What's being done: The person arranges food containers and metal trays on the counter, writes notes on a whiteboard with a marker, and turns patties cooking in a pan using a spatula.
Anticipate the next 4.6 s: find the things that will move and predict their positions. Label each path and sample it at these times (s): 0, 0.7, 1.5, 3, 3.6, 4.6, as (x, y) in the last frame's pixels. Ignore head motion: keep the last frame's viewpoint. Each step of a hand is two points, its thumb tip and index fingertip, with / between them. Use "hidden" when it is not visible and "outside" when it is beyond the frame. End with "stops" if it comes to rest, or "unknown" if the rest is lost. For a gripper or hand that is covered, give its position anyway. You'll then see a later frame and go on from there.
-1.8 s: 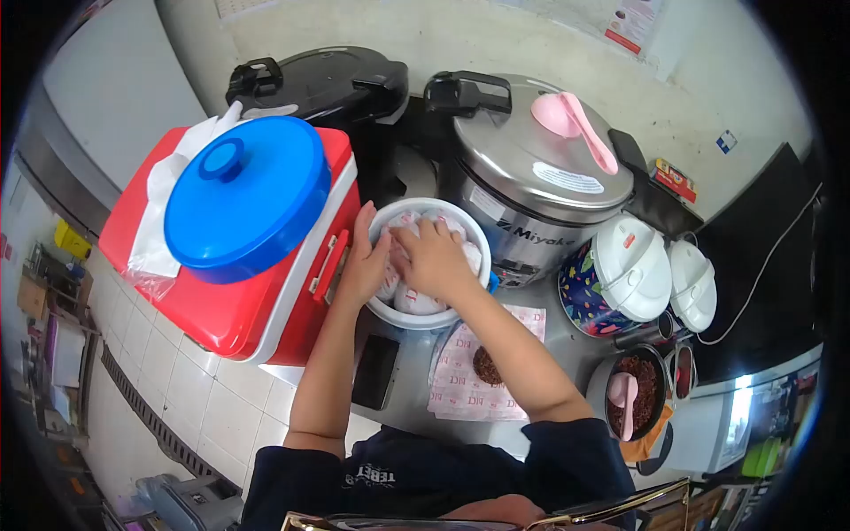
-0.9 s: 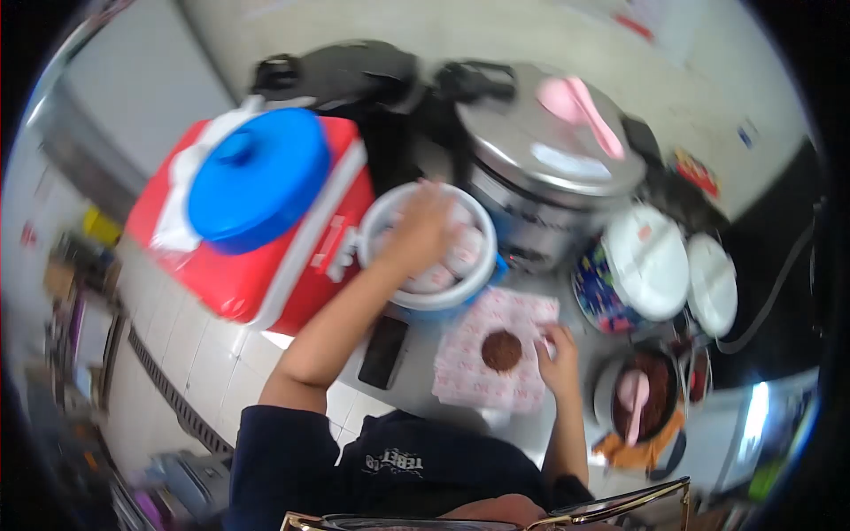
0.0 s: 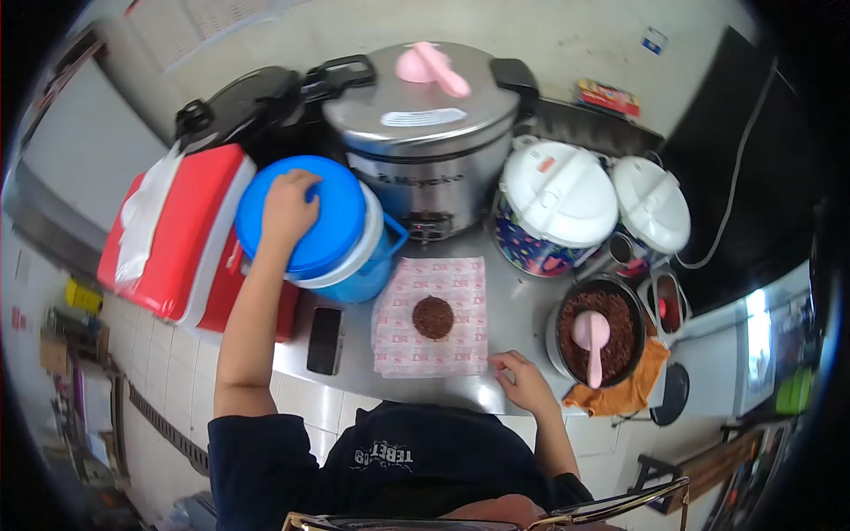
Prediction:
blue round lid with knob: (303, 216) (324, 213) (321, 213) (310, 216) stops
blue insulated bucket with white rim: (348, 265) (348, 265) (348, 265) (348, 265) (348, 265) (339, 301)
pink rice mold scoop: (592, 337) (608, 307) (432, 317) (442, 323) stops
left hand: (312, 198)/(316, 181) (323, 182)/(322, 176) (328, 185)/(316, 173) (336, 370)/(317, 344) (333, 348)/(315, 310) (243, 246)/(268, 241)
right hand: (498, 374)/(493, 360) (616, 341)/(622, 298) (450, 348)/(432, 318) outside (396, 481)/(407, 475) (401, 191)/(385, 193)

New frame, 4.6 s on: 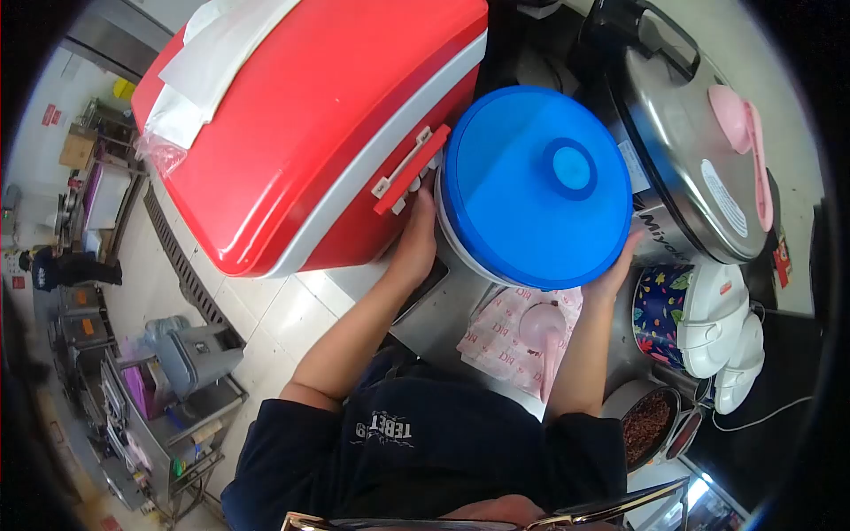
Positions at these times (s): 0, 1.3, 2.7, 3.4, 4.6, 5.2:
blue round lid with knob: (537, 186) (537, 186) (536, 210) outside outside outside
blue insulated bucket with white rim: (465, 259) (448, 248) hidden hidden outside outside
left hand: (408, 162)/(435, 158) (423, 227)/(417, 204) (419, 206)/(450, 169) outside/(418, 381) outside outside
right hand: (640, 231)/(610, 202) (642, 219)/(612, 194) (643, 251)/(603, 207) outside outside outside

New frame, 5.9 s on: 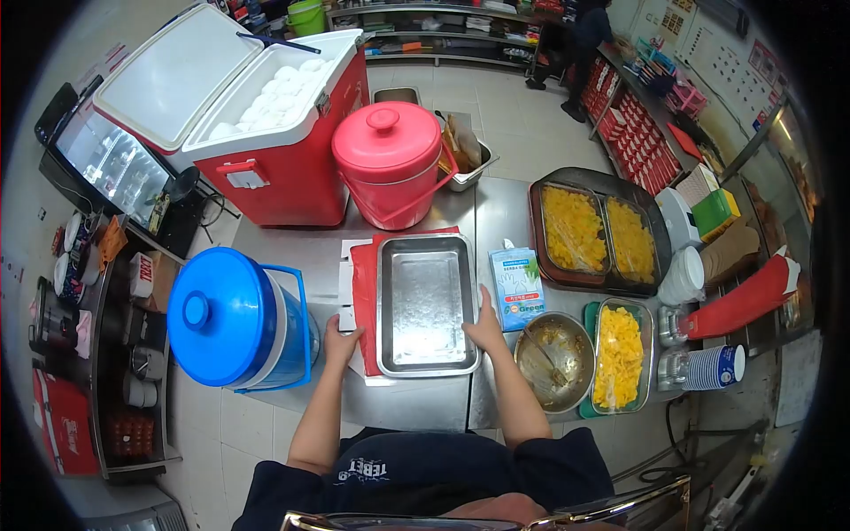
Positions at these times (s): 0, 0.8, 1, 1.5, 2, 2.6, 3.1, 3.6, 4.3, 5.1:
deep rectangular steel tray: (425, 305) (491, 343) (570, 362) outside hidden outside outside hidden hidden hidden
left hand: (361, 327)/(338, 315) (366, 359)/(365, 350) (365, 354)/(365, 345) (463, 367)/(459, 335) outside outside outside outside outside (316, 444)/(316, 435)
right hand: (466, 325)/(483, 290) (528, 382)/(542, 353) (582, 416)/(603, 384) outside unknown

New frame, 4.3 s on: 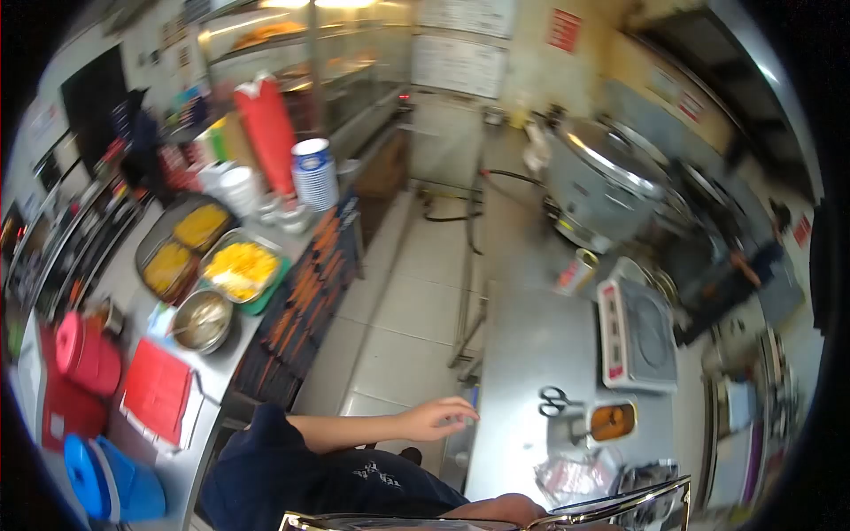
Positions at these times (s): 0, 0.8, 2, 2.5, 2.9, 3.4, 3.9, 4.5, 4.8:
flat red plastic bags: (157, 389) (157, 389) (177, 387) (123, 278) (86, 375) (93, 463) (98, 472) (88, 467) (84, 464)
flat white cardboard box blanks: (191, 412) (191, 412) (191, 412) (191, 412) (191, 412) (156, 392) (159, 394) (116, 314) (150, 206)
left hand: (463, 426)/(478, 419) (140, 470)/(133, 464) (172, 432)/(168, 433) unknown
right hand: (630, 527)/(644, 530) (165, 377)/(162, 350) (177, 377)/(177, 361) (125, 304)/(125, 282) (91, 380)/(87, 354) (167, 390)/(164, 376) (183, 385)/(189, 378) (146, 299)/(148, 283) (177, 221)/(180, 212)

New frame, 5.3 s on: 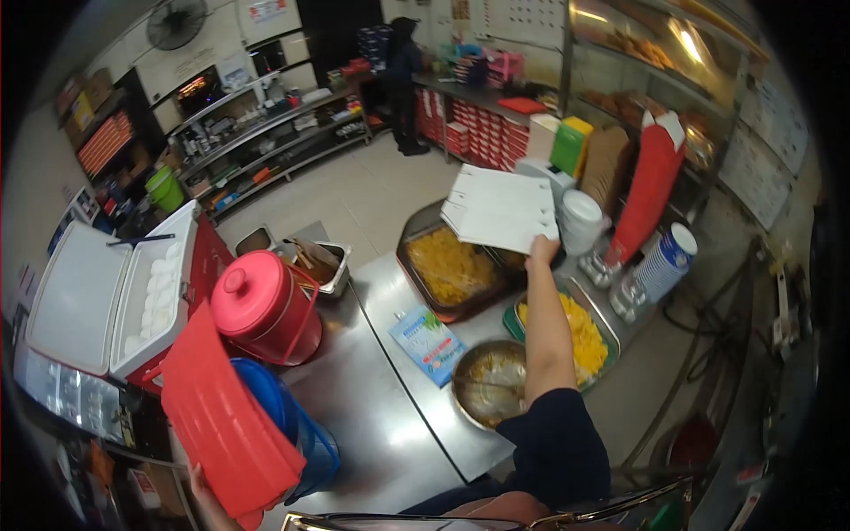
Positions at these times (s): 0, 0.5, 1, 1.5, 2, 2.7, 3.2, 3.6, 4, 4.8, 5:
blue round lid with knob: (270, 398) (279, 381) (291, 361) (304, 339) (297, 358) stops
blue insulated bucket with white rim: (311, 451) (316, 434) (321, 417) (327, 401) (350, 404) stops
flat red plastic bags: (223, 414) (284, 374) (317, 331) (236, 498) (268, 496) (299, 443) (299, 443) (299, 443) (299, 443) hidden hidden
pink round lid with knob: (247, 292) (247, 292) (247, 292) (247, 292) (247, 292) (247, 292) (240, 276) (250, 281) (249, 289) (259, 297) (259, 297)
left hand: (196, 465)/(195, 445) (227, 434)/(218, 412) (251, 411)/(232, 394) outside outside (194, 433)/(178, 418) (226, 253)/(224, 253) (238, 257)/(236, 253) (248, 276)/(247, 267) (226, 408)/(202, 386) (588, 415)/(585, 402)
right hand: (538, 236)/(542, 223) (559, 228)/(587, 232) (340, 313)/(326, 298) (282, 374)/(270, 328) (281, 351)/(266, 330) (314, 404)/(301, 384) (488, 373)/(480, 359) (478, 368)/(467, 356) (531, 414)/(527, 400) (577, 520)/(575, 517) (624, 499)/(619, 496)

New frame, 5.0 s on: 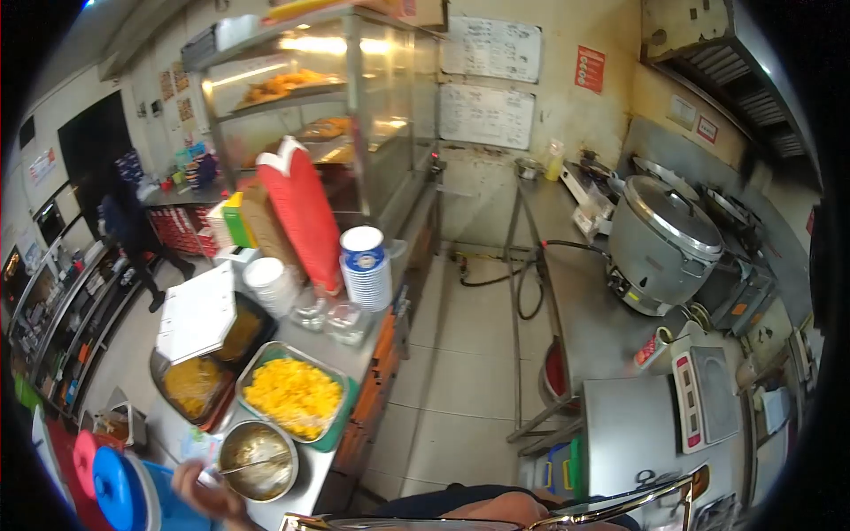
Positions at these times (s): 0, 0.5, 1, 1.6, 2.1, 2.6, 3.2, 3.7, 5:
white whiteboard marker: hidden hidden hidden hidden hidden hidden (508, 184) (539, 194) (485, 131)
left hand: (213, 475)/(195, 467) (459, 344)/(462, 335) (453, 282)/(453, 282) (472, 222)/(474, 226) (466, 192)/(469, 193) (453, 195)/(452, 196) (493, 184)/(496, 189) (528, 191)/(529, 197) (478, 135)/(480, 142)
right hand: (489, 483)/(487, 480) (483, 365)/(479, 365) (516, 300)/(517, 309) (498, 196)/(500, 202) (473, 149)/(472, 150) (435, 172)/(435, 173) (497, 177)/(500, 180) (535, 181)/(532, 185) (499, 145)/(498, 143)

